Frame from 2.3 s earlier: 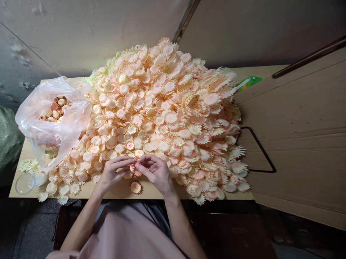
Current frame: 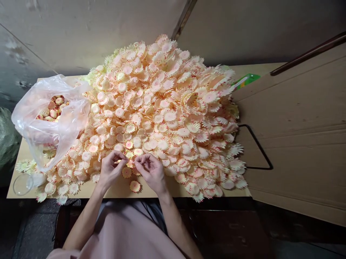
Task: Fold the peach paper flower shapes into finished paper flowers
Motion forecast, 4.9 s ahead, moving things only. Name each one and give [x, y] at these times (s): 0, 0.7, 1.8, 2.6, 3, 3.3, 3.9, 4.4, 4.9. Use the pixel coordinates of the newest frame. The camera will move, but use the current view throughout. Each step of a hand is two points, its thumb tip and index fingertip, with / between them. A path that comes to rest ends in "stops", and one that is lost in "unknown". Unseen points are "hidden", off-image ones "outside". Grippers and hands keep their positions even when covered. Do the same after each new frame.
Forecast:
small folded peach paper flower: [129, 161] [131, 162] [130, 160] [111, 154] [125, 156] [128, 156] [129, 159] stops
left hand: [127, 159]/[123, 161] [129, 163]/[131, 165] [129, 160]/[129, 164] [110, 156]/[112, 159] [124, 157]/[126, 157] [126, 159]/[130, 159] [127, 160]/[130, 161] [124, 159]/[125, 158] [129, 158]/[125, 159]
right hand: [136, 162]/[142, 165] [135, 163]/[139, 165] [135, 161]/[134, 166] [170, 142]/[170, 138] [129, 157]/[129, 156] [132, 156]/[131, 155] [133, 158]/[135, 158] [136, 158]/[140, 159] [133, 159]/[138, 163]

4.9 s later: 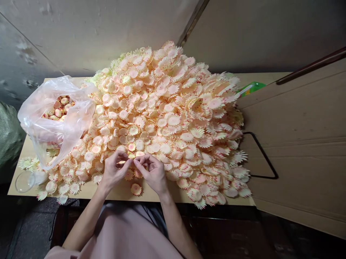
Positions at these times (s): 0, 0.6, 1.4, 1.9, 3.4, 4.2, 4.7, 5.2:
left hand: [132, 160]/[127, 161] [128, 161]/[132, 161] [132, 163]/[134, 161] [131, 163]/[133, 162] [129, 165]/[135, 164] [130, 167]/[136, 165] [130, 166]/[137, 164] [133, 167]/[136, 166]

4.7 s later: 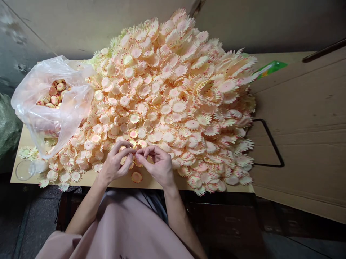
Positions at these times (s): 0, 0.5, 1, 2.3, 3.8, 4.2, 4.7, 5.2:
small folded peach paper flower: [134, 155] [135, 154] [135, 154] [134, 154] [134, 147] [102, 133] [127, 128] [130, 135]
left hand: [131, 155]/[137, 153] [133, 156]/[137, 154] [133, 156]/[137, 154] [133, 156]/[134, 155] [135, 151]/[134, 144] [106, 134]/[106, 134] [126, 129]/[127, 121] [132, 142]/[132, 129]
right hand: [137, 156]/[144, 158] [137, 156]/[144, 159] [137, 156]/[144, 159] [136, 155]/[145, 160] [137, 151]/[139, 151] [146, 156]/[149, 156] [130, 137]/[132, 132] [135, 135]/[136, 131]

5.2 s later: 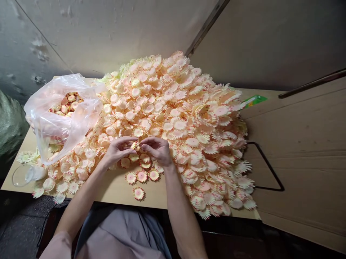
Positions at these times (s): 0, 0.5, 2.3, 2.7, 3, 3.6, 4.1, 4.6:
small folded peach paper flower: [135, 146] [139, 146] [136, 139] [137, 141] [136, 140] [136, 143] [127, 135] [136, 141]
left hand: [137, 153]/[137, 141] [137, 153]/[137, 145] [138, 146]/[138, 134] [140, 148]/[139, 135] [139, 147]/[138, 133] [137, 148]/[139, 137] [132, 141]/[132, 131] [136, 147]/[137, 137]
right hand: [141, 146]/[141, 143] [145, 145]/[153, 145] [159, 175]/[167, 185] unknown

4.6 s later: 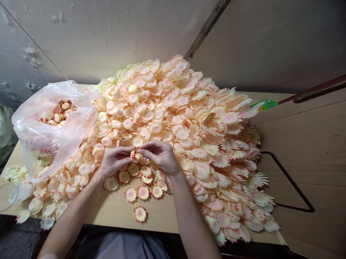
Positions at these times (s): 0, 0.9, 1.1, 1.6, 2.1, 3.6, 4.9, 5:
right hand: [139, 153]/[140, 149] [137, 160]/[138, 154] [137, 159]/[139, 154] [139, 160]/[141, 154] [138, 161]/[140, 154] [142, 153]/[146, 151] [141, 153]/[145, 151] [140, 157]/[143, 153]

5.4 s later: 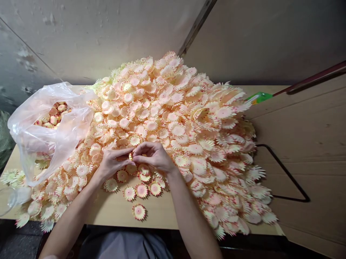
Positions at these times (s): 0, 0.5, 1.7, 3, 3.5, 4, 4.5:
small folded peach paper flower: [131, 156] [132, 156] [121, 141] [123, 146] [130, 153] [132, 155] [132, 156]
left hand: [134, 163]/[134, 149] [134, 164]/[134, 149] [126, 150]/[119, 136] [127, 154]/[124, 139] [132, 162]/[132, 147] [133, 162]/[135, 149] [133, 162]/[135, 149]

